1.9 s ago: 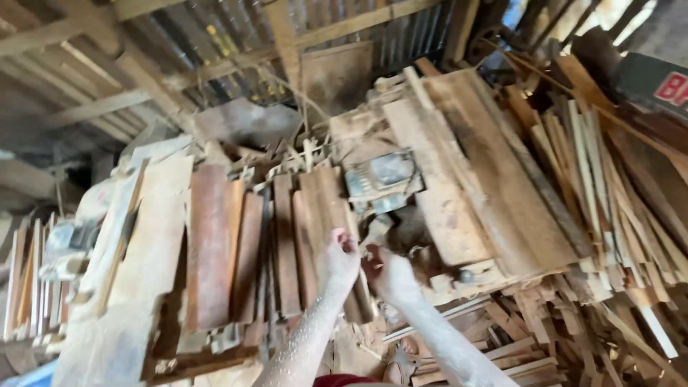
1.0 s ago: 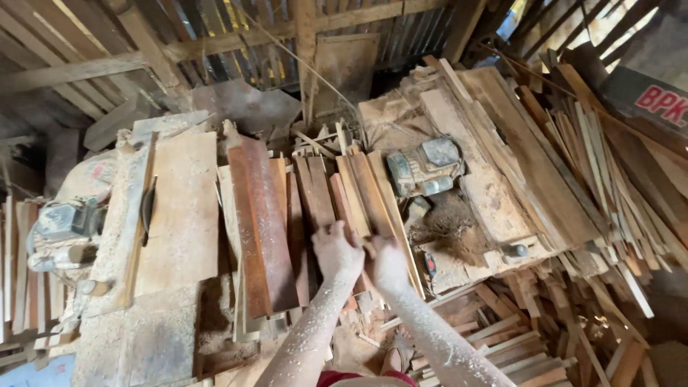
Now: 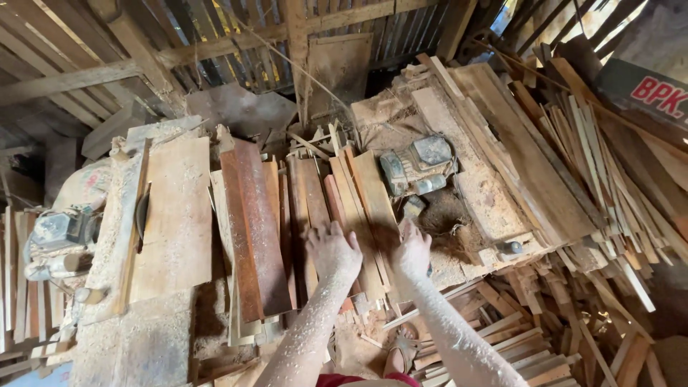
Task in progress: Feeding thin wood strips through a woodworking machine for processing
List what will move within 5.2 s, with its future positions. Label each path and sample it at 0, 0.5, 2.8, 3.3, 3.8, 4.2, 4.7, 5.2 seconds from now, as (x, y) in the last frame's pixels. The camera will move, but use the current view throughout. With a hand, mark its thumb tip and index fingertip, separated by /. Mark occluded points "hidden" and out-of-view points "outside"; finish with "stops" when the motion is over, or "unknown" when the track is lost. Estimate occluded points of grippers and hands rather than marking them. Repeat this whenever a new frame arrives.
light wooden plank: (358, 226) (358, 226) (318, 223) (320, 236) (256, 261) (135, 312) (95, 352) (89, 363)
pale yellowish flat board: (382, 218) (289, 224) (288, 219) (288, 219) hidden hidden hidden hidden
thin pale wood strip: hidden (360, 209) (350, 212) (353, 200) stops
left hand: (354, 236)/(336, 225) (332, 221)/(313, 202) (330, 237)/(329, 245) (322, 251)/(323, 263) (260, 284)/(271, 278) (144, 317)/(156, 299) (111, 348)/(127, 331) (105, 364)/(118, 353)
right hand: (392, 239)/(397, 230) (315, 264)/(318, 253) (370, 255)/(379, 256) (361, 249)/(362, 249) (269, 253)/(277, 238) (156, 307)/(182, 284) (115, 331)/(129, 331) (94, 318)/(134, 294)

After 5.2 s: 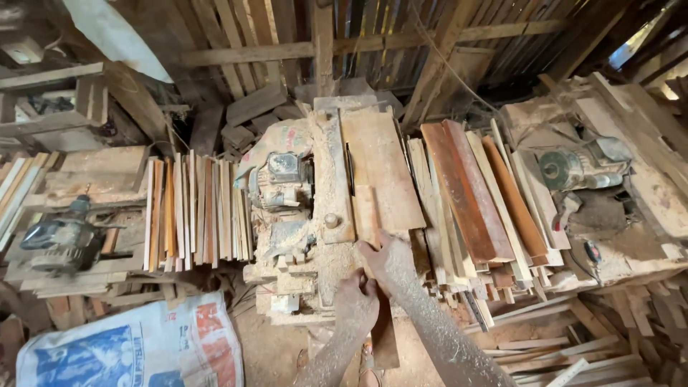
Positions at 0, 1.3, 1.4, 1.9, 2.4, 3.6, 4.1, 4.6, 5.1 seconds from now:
light wooden plank: (374, 269) (369, 249) (369, 249) (367, 238) (364, 226) (359, 184) (363, 212) (382, 264) (375, 255)
left hand: (371, 275)/(370, 271) (376, 268)/(364, 265) (379, 269)/(363, 264) (398, 308)/(367, 259) (382, 311)/(361, 262) (351, 232)/(360, 217) (366, 288)/(365, 254) (375, 264)/(373, 285) (376, 283)/(367, 269)
right hand: (360, 237)/(379, 226) (353, 222)/(372, 235) (354, 219)/(371, 225) (354, 210)/(364, 215) (364, 215)/(370, 218) (360, 194)/(365, 191) (373, 231)/(381, 240) (376, 253)/(374, 238) (376, 226)/(377, 236)

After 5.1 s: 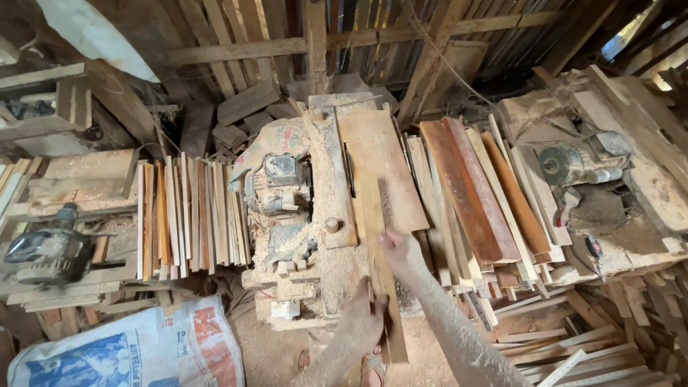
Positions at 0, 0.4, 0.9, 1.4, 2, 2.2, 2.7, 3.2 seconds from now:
light wooden plank: (380, 263) (373, 267) (373, 261) (368, 246) (364, 221) (363, 217) (357, 195) (368, 251)
left hand: (383, 294)/(372, 278) (388, 314)/(362, 275) (388, 305)/(361, 269) (391, 345)/(370, 272) (383, 310)/(363, 256) (378, 298)/(362, 242) (370, 266)/(358, 222) (389, 322)/(379, 312)
right hand: (379, 233)/(380, 243) (370, 242)/(372, 236) (368, 235)/(373, 228) (365, 224)/(369, 218) (363, 234)/(366, 233) (360, 230)/(368, 226) (356, 209)/(364, 207) (373, 272)/(381, 275)

